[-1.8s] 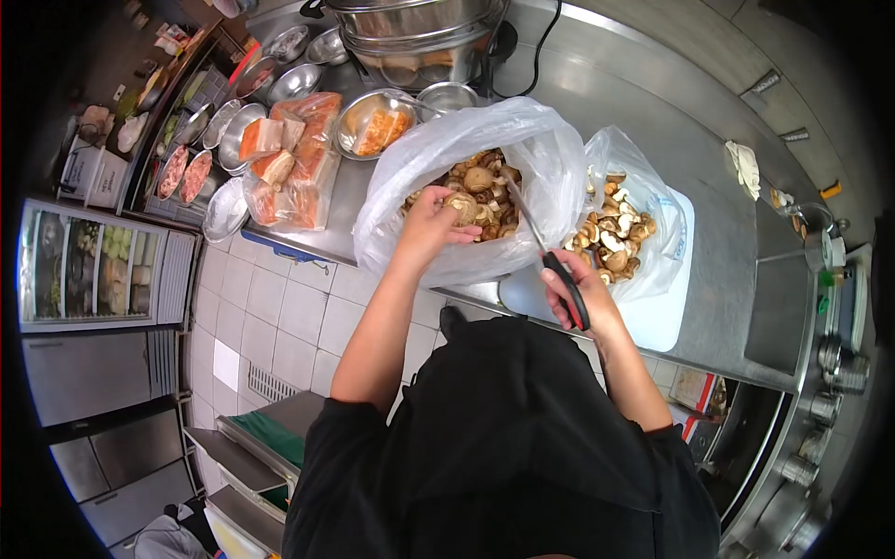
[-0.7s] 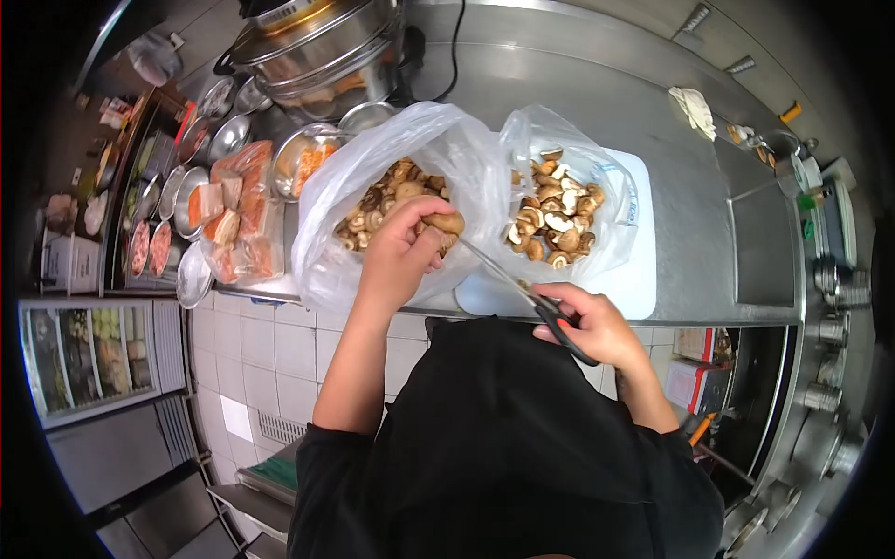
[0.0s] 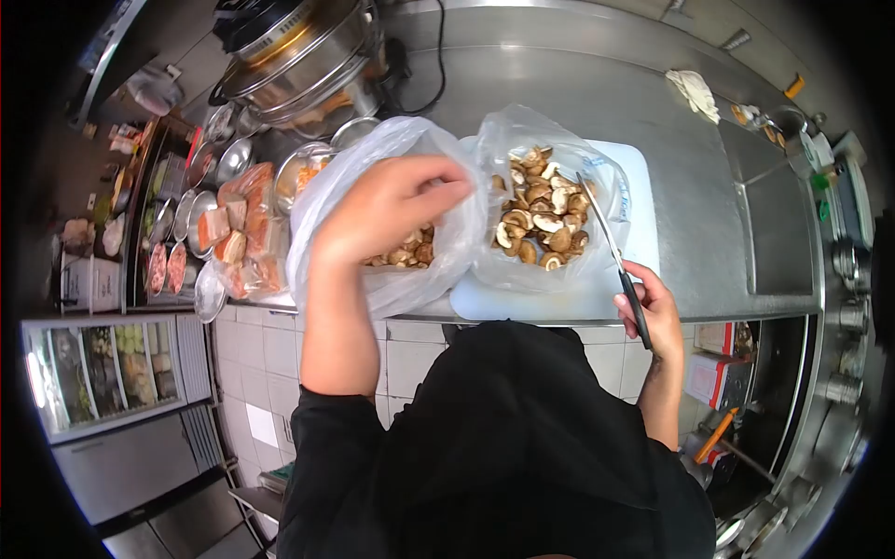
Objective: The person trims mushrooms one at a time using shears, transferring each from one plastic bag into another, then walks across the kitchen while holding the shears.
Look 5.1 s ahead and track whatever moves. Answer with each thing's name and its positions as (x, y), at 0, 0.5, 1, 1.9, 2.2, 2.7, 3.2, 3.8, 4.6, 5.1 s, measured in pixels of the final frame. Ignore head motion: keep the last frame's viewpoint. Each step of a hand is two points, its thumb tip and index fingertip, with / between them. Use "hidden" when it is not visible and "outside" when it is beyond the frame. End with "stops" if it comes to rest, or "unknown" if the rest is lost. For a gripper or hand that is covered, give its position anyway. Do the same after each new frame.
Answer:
black and red kitchen shears: (620, 264) (526, 251) (467, 269) (477, 282) (472, 292) (562, 282) (635, 277) (521, 266) (465, 280) (490, 271)
shiitake mushroom: hidden (386, 203) (386, 224) (377, 244) (393, 258) (434, 237) hidden hidden hidden hidden
shiitake mushroom: hidden hidden hidden hidden hidden hidden hidden (393, 217) (394, 243) (370, 245)
left hand: (466, 192)/(462, 186) (389, 198)/(385, 195) (370, 221)/(378, 204) (372, 253)/(382, 220) (385, 270)/(405, 235) (436, 250)/(449, 223) (465, 197)/(459, 186) (383, 205)/(392, 200) (389, 226)/(401, 225) (368, 216)/(375, 217)
right hand: (613, 295)/(620, 262) (533, 298)/(532, 246) (488, 298)/(481, 255) (488, 319)/(486, 277) (486, 327)/(476, 285) (567, 320)/(566, 281) (630, 306)/(636, 274) (529, 313)/(531, 266) (494, 307)/(479, 265) (490, 306)/(494, 272)

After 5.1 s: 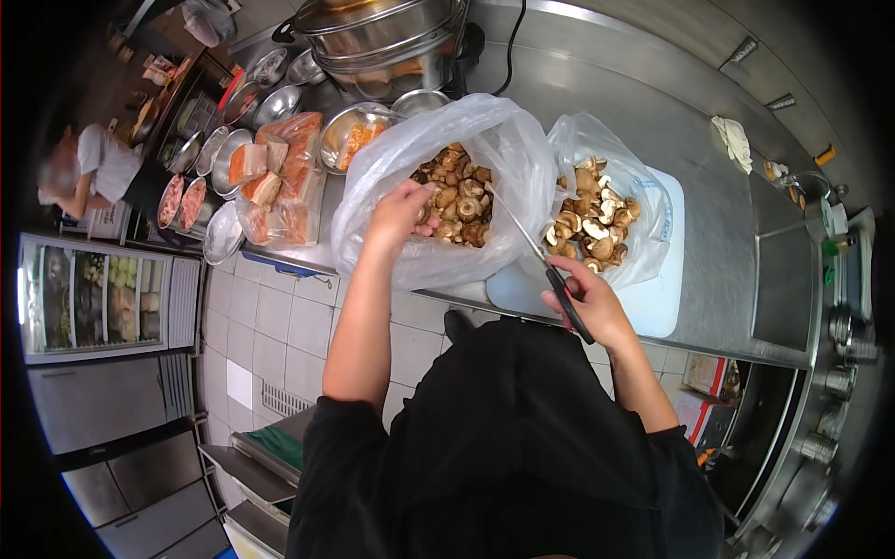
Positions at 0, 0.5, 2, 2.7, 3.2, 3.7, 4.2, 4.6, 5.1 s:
black and red kitchen shears: (545, 261) (552, 268) (513, 265) (531, 276) (593, 299) (656, 303) (628, 282) (584, 273) (523, 270)
shiitake mushroom: (424, 214) (463, 201) (452, 214) (466, 227) (541, 223) (626, 191) hidden hidden hidden
left hand: (429, 184)/(434, 187) (468, 207)/(457, 184) (452, 222)/(458, 198) (456, 233)/(475, 206) (525, 222)/(544, 205) (635, 198)/(625, 174) (471, 240)/(470, 216) (455, 224)/(452, 199) (440, 227)/(446, 196)
right hand: (542, 295)/(547, 264) (562, 303)/(563, 263) (525, 290)/(528, 256) (537, 312)/(535, 273) (591, 337)/(596, 296) (648, 331)/(659, 307) (624, 320)/(630, 275) (583, 313)/(586, 268) (540, 307)/(542, 263)

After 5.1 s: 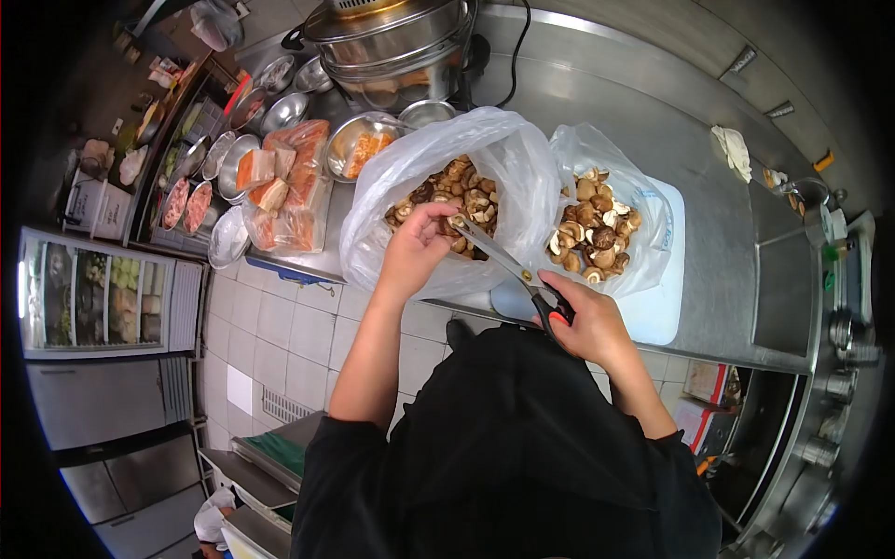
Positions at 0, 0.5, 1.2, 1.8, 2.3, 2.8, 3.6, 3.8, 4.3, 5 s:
black and red kitchen shears: (527, 278) (517, 276) (525, 284) (635, 306) (647, 298) (588, 280) (527, 277) (522, 278) (526, 280) (518, 275)
shiitake mushroom: (452, 224) (449, 227) (462, 233) (583, 230) hidden hidden hidden hidden hidden hidden
left hand: (447, 236)/(453, 205) (450, 233)/(451, 210) (461, 242)/(469, 214) (587, 235)/(590, 215) (548, 217)/(540, 222) (458, 243)/(446, 218) (441, 245)/(452, 215) (439, 248)/(454, 219) (435, 254)/(453, 226) (438, 236)/(443, 209)
right hand: (544, 315)/(546, 272) (529, 310)/(531, 271) (532, 318)/(536, 279) (634, 341)/(643, 308) (641, 334)/(651, 301) (593, 321)/(594, 276) (553, 310)/(546, 266) (550, 310)/(539, 268) (554, 309)/(540, 268) (525, 306)/(523, 279)

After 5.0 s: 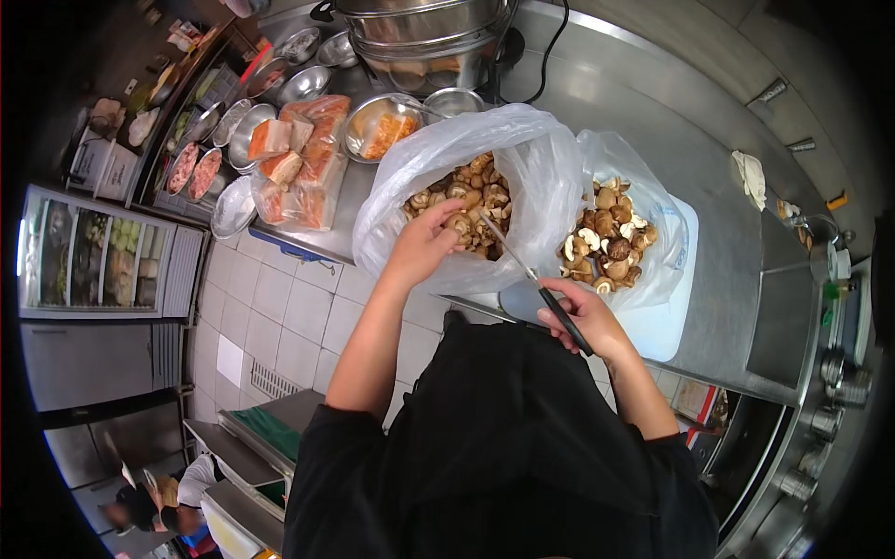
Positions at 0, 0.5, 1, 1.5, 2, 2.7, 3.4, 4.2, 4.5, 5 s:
black and red kitchen shears: (534, 278) (532, 289) (533, 289) (635, 288) (661, 296) (645, 274) (636, 274) (550, 276) (541, 276) (527, 279)
shiitake mushroom: (459, 224) (473, 228) (476, 230) (560, 222) hidden hidden hidden hidden hidden hidden
left hand: (456, 229)/(464, 201) (463, 236)/(479, 206) (468, 231)/(480, 210) (558, 218)/(556, 205) (601, 218)/(603, 197) (491, 241)/(495, 220) (474, 236)/(472, 211) (474, 228)/(469, 194) (478, 234)/(478, 202) (477, 243)/(472, 210)
right hand: (539, 311)/(538, 282) (539, 324)/(541, 284) (538, 322)/(538, 291) (627, 313)/(633, 285) (652, 312)/(654, 296) (631, 294)/(643, 268) (621, 298)/(635, 268) (561, 313)/(566, 273) (558, 310)/(559, 268) (545, 313)/(546, 271)

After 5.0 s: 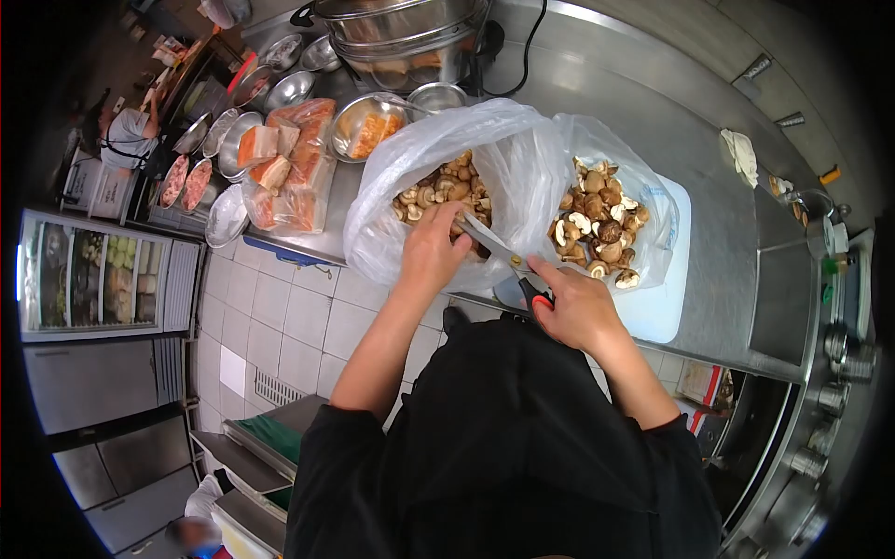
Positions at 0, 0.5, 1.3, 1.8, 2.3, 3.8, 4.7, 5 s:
black and red kitchen shears: (517, 266) (514, 264) (537, 286) (653, 285) (657, 283) (520, 276) (526, 279) (525, 284)
shiitake mushroom: (460, 221) (448, 215) (481, 226) hidden hidden hidden hidden hidden
left hand: (466, 233)/(459, 201) (453, 226)/(447, 193) (476, 228)/(485, 204) (604, 231)/(603, 210) (473, 206)/(463, 200) (464, 239)/(469, 209) (457, 229)/(464, 209) (456, 234)/(470, 211)
right hand: (537, 298)/(536, 256) (526, 293)/(526, 259) (543, 317)/(546, 279) (641, 312)/(652, 283) (646, 312)/(658, 282) (535, 306)/(534, 270) (534, 317)/(533, 279) (533, 317)/(532, 279)

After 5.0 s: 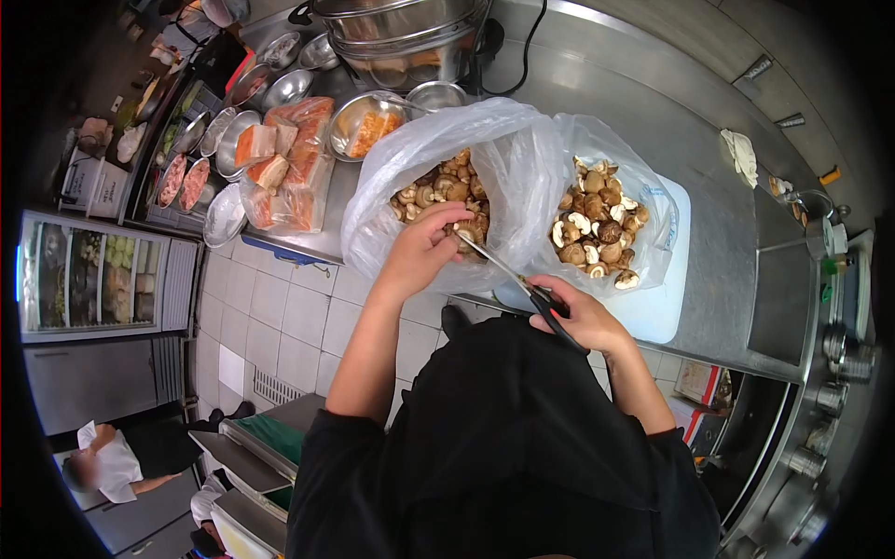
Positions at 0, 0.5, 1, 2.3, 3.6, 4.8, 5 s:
black and red kitchen shears: (524, 285) (540, 290) (653, 285) (600, 255) (518, 263) stops
shiitake mushroom: (464, 235) (480, 230) (626, 186) hidden hidden hidden hidden
left hand: (455, 235)/(469, 211) (472, 230)/(486, 214) (621, 198)/(625, 181) (479, 204)/(475, 173) (441, 226)/(451, 200) (444, 213)/(460, 201) (443, 210)/(455, 197)
right hand: (532, 318)/(532, 280) (549, 327)/(551, 288) (644, 312)/(653, 284) (591, 294)/(601, 250) (541, 298)/(536, 256) (528, 300)/(526, 264) (530, 299)/(531, 261)

